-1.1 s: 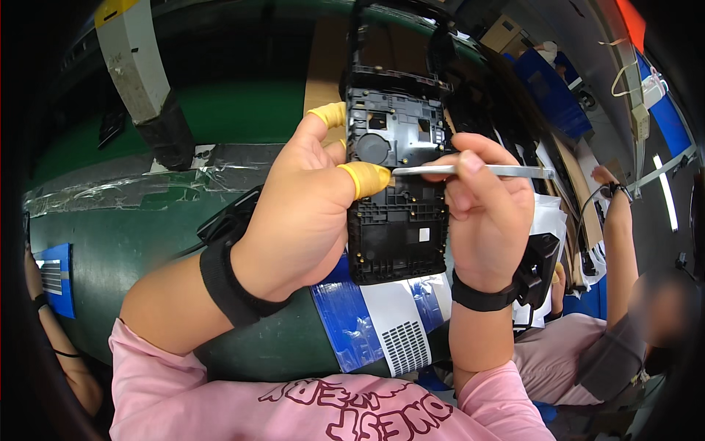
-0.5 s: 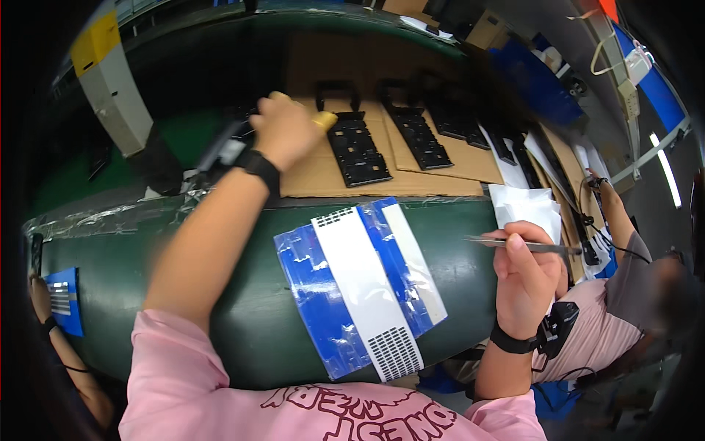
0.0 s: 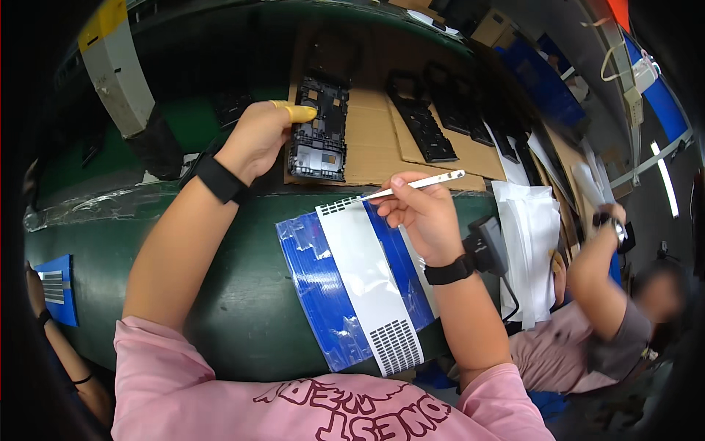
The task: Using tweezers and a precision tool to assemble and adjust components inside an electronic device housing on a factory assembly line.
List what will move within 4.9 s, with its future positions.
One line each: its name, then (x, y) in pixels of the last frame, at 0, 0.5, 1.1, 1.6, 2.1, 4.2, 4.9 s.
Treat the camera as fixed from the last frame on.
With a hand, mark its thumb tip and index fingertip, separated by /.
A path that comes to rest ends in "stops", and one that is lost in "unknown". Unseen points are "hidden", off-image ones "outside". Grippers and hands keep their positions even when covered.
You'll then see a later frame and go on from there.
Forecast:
metal tweezers: (414, 185) (397, 183) (442, 173) (441, 175) (440, 176) (457, 172) (446, 166)
black plastic device housing: (322, 114) (309, 100) (331, 119) (363, 139) hidden (357, 144) (362, 147)
left hand: (308, 109)/(308, 104) (287, 91)/(299, 83) (317, 102)/(323, 91) (333, 123)/(349, 105) unknown
right hand: (397, 180)/(391, 182) (373, 186)/(380, 179) (433, 168)/(436, 157) (430, 168)/(433, 150) (427, 169)/(429, 154) (441, 159)/(440, 138) (434, 157)/(432, 134)

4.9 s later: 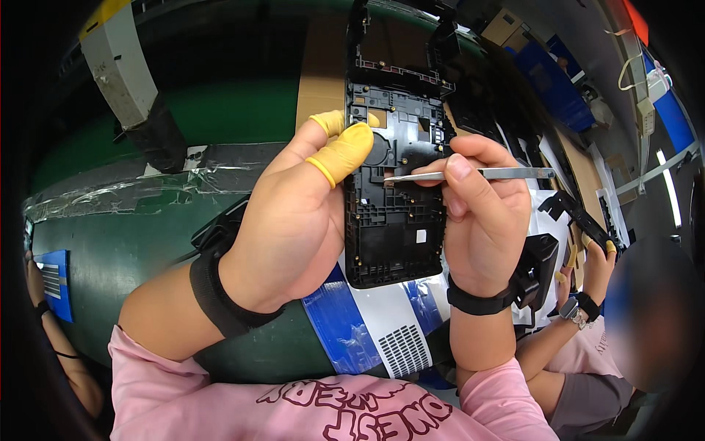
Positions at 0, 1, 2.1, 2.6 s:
metal tweezers: (471, 174) (521, 185) (533, 249) (412, 176)
black plastic device housing: (397, 157) (370, 126) (232, 111) hidden
black plastic device housing: hidden hidden (404, 94) (310, 118)
left hand: (355, 126)/(389, 116) (347, 125)/(353, 100) (386, 68)/(388, 67) (283, 75)/(300, 67)
right hand: (460, 165)/(457, 139) (526, 175)/(520, 152) (518, 238)/(519, 221) (388, 178)/(392, 172)

